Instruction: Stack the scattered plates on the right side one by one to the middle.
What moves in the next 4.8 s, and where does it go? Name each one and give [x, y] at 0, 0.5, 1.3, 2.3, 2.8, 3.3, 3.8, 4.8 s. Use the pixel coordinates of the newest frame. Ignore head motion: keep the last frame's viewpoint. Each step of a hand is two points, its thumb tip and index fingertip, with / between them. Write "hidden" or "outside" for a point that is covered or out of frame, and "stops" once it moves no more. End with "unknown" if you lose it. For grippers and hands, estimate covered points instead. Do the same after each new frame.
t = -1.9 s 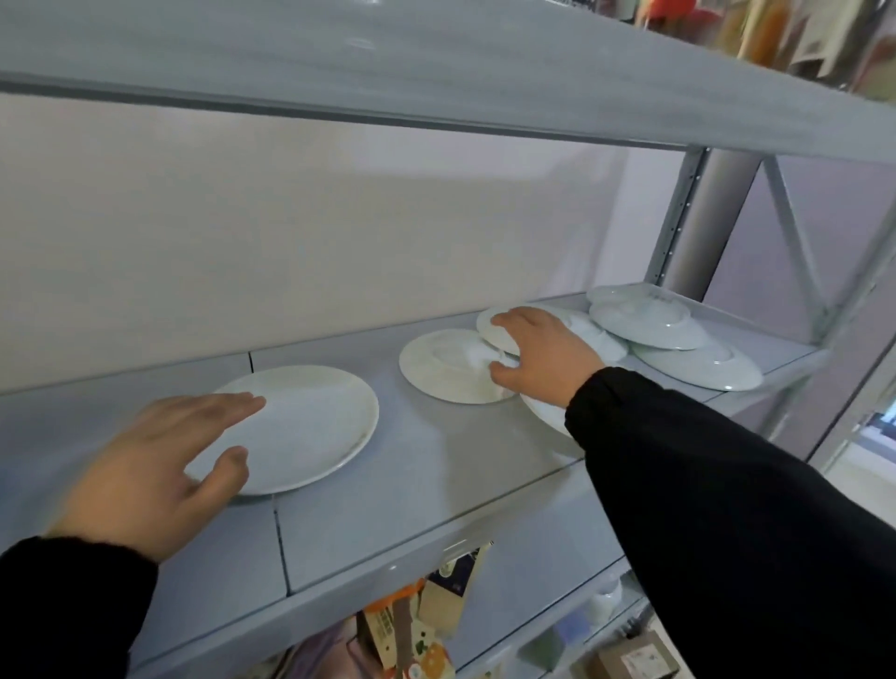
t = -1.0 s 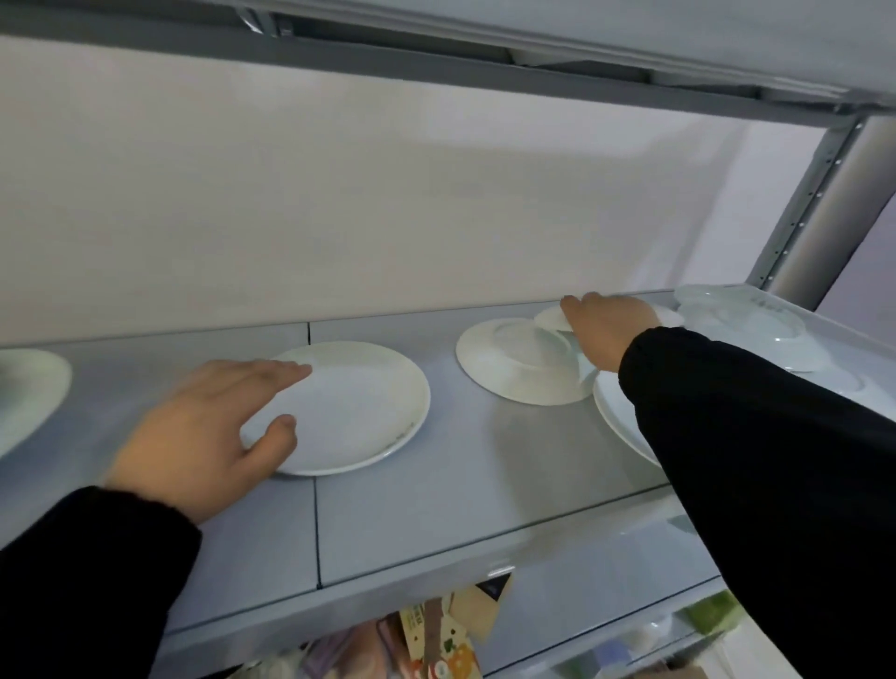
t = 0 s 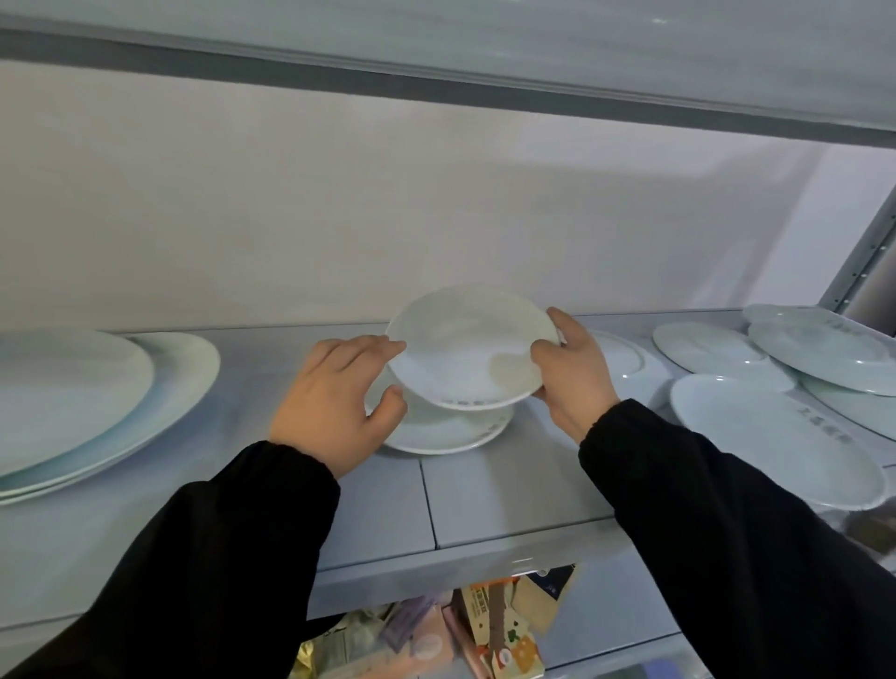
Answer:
white round plate: [472, 347] [461, 382] [489, 385] stops
white round plate with lettering: [774, 438] [774, 438] [774, 438] [774, 438] [776, 431] [627, 310] [393, 344] [392, 373]
left hand: [393, 388]/[398, 347] [390, 384]/[394, 345] [394, 389]/[395, 350] [767, 469]/[757, 410] [750, 477]/[777, 449] [561, 369]/[602, 338] [322, 424]/[370, 376] [391, 442]/[390, 412]
right hand: [537, 354]/[532, 311] [529, 382]/[505, 354] [510, 361]/[526, 321] [796, 447]/[764, 366] [856, 454]/[817, 364] [775, 417]/[784, 297] [563, 419]/[560, 326] [535, 423]/[535, 350]

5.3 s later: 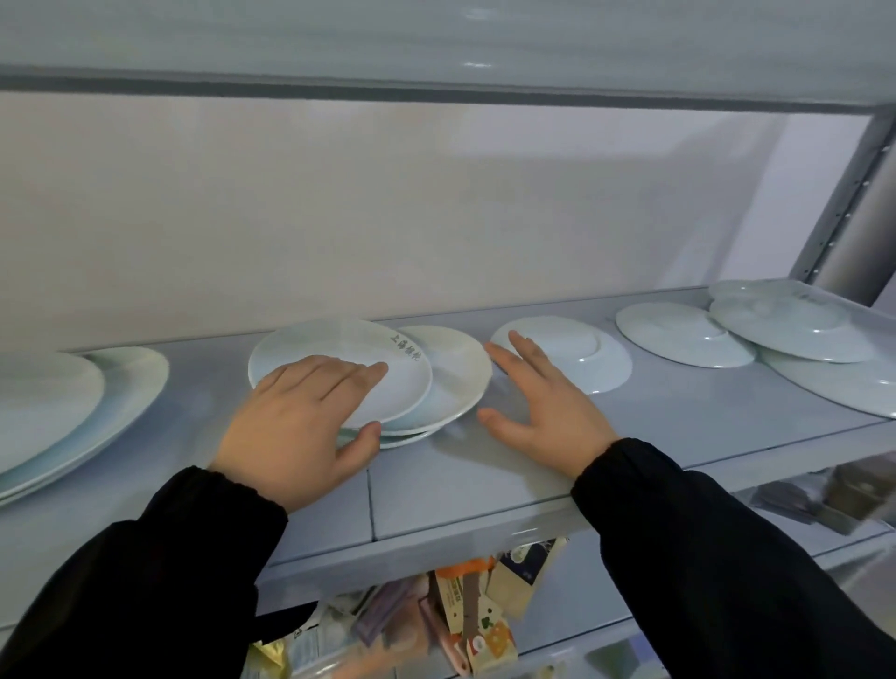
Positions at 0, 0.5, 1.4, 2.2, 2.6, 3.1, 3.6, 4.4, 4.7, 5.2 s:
white round plate with lettering: [567, 353] [567, 353] [598, 418] [563, 348] [540, 284] [423, 305] [396, 357] stops
left hand: [368, 422]/[370, 372] [521, 401]/[512, 351] [612, 414]/[584, 376] [458, 422]/[438, 375] [372, 437]/[364, 387] [316, 470]/[311, 416] [320, 468]/[315, 416] [339, 461]/[335, 411] [374, 452]/[370, 403] [447, 433]/[438, 361]
right hand: [482, 411]/[487, 342] [573, 393]/[564, 329] [642, 507]/[598, 411] [637, 358]/[600, 329] [608, 264]/[583, 249] [475, 306]/[473, 288] [473, 351]/[459, 309] [424, 379]/[437, 368] [427, 398]/[441, 364] [464, 425]/[464, 356]

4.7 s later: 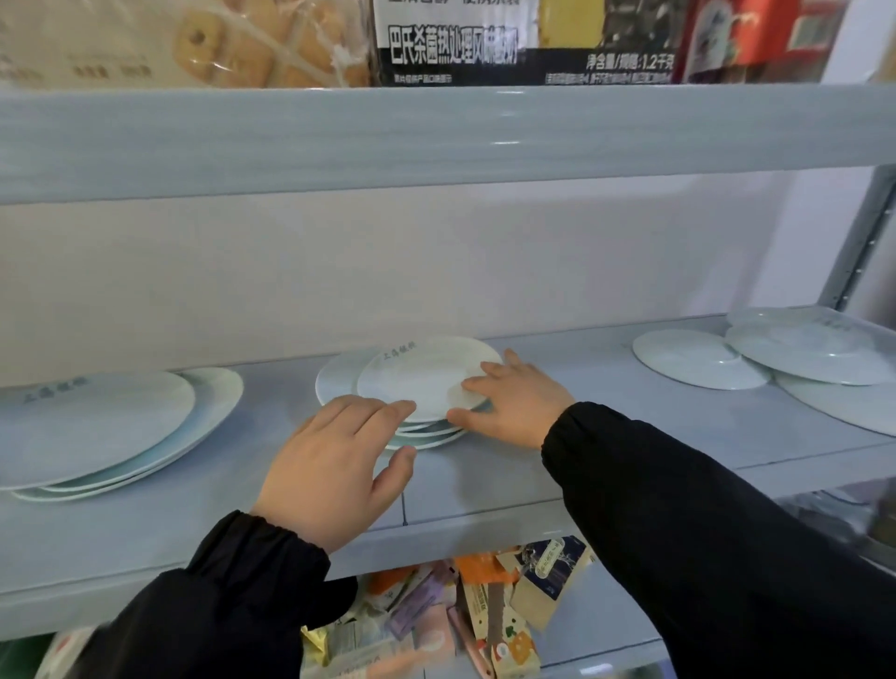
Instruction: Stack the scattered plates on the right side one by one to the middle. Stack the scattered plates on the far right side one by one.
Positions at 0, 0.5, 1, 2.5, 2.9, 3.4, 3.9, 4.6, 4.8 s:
white round plate: [812, 349] [812, 349] [812, 349] [812, 349] [812, 349] [810, 333] [695, 298] [628, 383] [632, 385]
left hand: [405, 447]/[403, 410] [463, 433]/[458, 377] [613, 413]/[593, 355] [831, 387]/[838, 340] [780, 365]/[830, 337] [780, 339]/[795, 314] [677, 327]/[679, 310] [595, 397]/[564, 373] [593, 396]/[554, 360]
right hand: [451, 411]/[465, 384] [481, 432]/[483, 376] [629, 422]/[616, 357] outside/[890, 360] outside outside [876, 407]/[840, 342] [763, 419]/[731, 355] [756, 410]/[724, 350]

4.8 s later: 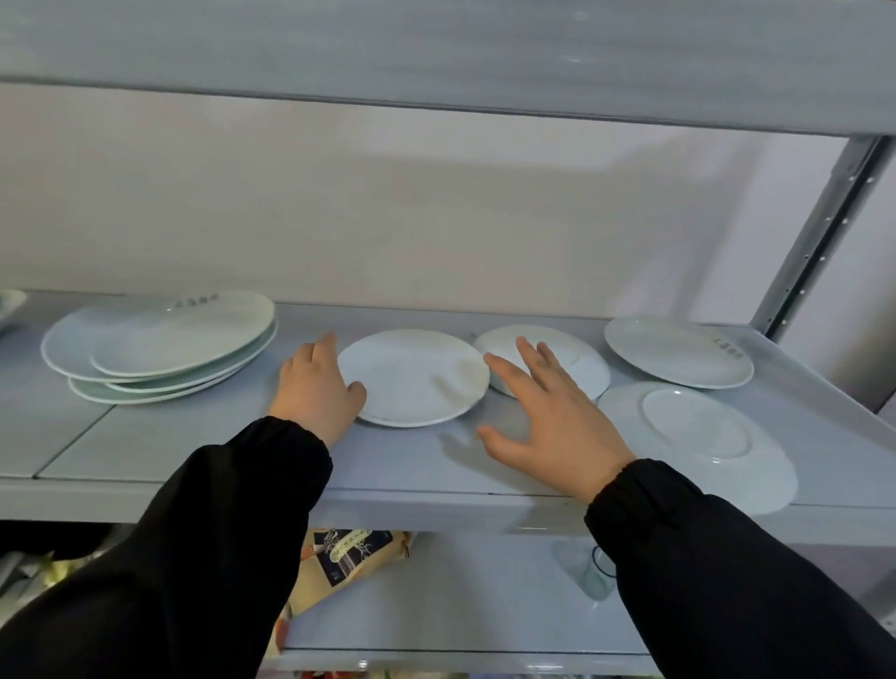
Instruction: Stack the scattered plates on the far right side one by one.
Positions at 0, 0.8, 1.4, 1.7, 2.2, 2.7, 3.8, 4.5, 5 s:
white round plate with lettering: [699, 444] [699, 444] [689, 475] [676, 480] [545, 330] [448, 361] [430, 369] [490, 364] [490, 364]
left hand: [353, 381]/[328, 335] [358, 393]/[357, 355] [370, 401]/[364, 363] [372, 402]/[371, 365] [358, 396]/[363, 361] [326, 389]/[335, 355] [325, 391]/[335, 356] [536, 428]/[539, 375] [618, 424]/[580, 362]
right hand: [482, 428]/[489, 352] [566, 437]/[581, 374] [596, 522]/[601, 436] [634, 500]/[592, 435] [615, 330]/[604, 270] [498, 380]/[505, 334] [471, 360]/[496, 333] [585, 398]/[601, 343] [667, 427]/[663, 367]

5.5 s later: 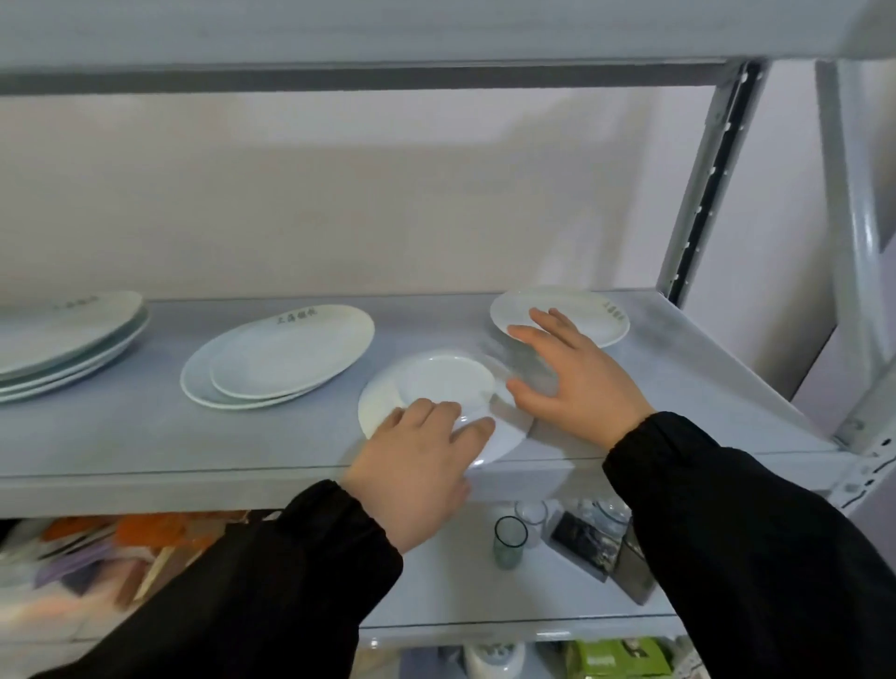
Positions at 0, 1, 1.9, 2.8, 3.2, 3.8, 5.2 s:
white round plate with lettering: [445, 405] [257, 296] [273, 344] [238, 339] stops
white round plate with lettering: [560, 316] [560, 316] [560, 316] [560, 316] [560, 316] [541, 329] [277, 333]
left hand: [470, 480]/[486, 412] [159, 320]/[173, 280] [180, 354]/[172, 317] [329, 342]/[334, 305] [417, 362]/[415, 327] [425, 376]/[419, 342] [120, 364]/[150, 328]
right hand: [511, 382]/[509, 325] [368, 337]/[377, 281] [315, 379]/[328, 329] [388, 371]/[405, 317] [519, 362]/[542, 316] [556, 364]/[531, 353] [286, 389]/[285, 353]

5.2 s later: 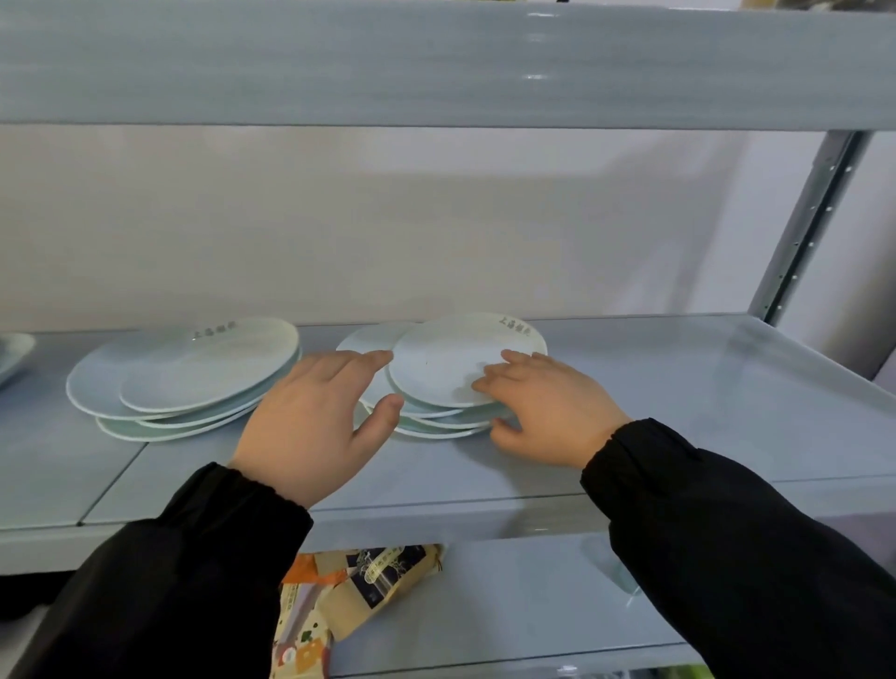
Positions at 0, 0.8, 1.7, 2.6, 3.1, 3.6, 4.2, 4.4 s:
white round plate: [427, 431] [427, 431] [427, 431] [433, 435] [434, 437] [435, 440] [533, 468] [577, 476]
white round plate with lettering: [462, 420] [462, 420] [462, 420] [424, 427] [423, 431] [426, 434] [552, 469] [613, 480]
white round plate with lettering: [368, 347] [368, 347] [368, 347] [432, 422] [445, 426] [445, 428] [513, 449] [541, 453]
white round plate with lettering: [466, 360] [459, 361] [459, 361] [433, 370] [434, 377] [435, 380] [531, 402] [574, 409]
left hand: [391, 396]/[382, 358] [363, 399]/[343, 334] [340, 382]/[360, 351] [372, 397]/[376, 362] [400, 427]/[382, 367] [400, 435]/[376, 365] [486, 461]/[446, 387] [527, 467]/[480, 391]
right hand: [494, 416]/[473, 380] [488, 418]/[504, 333] [535, 380]/[516, 341] [501, 406]/[491, 368] [478, 423]/[496, 370] [476, 429]/[492, 367] [585, 460]/[590, 388] [634, 467]/[637, 391]

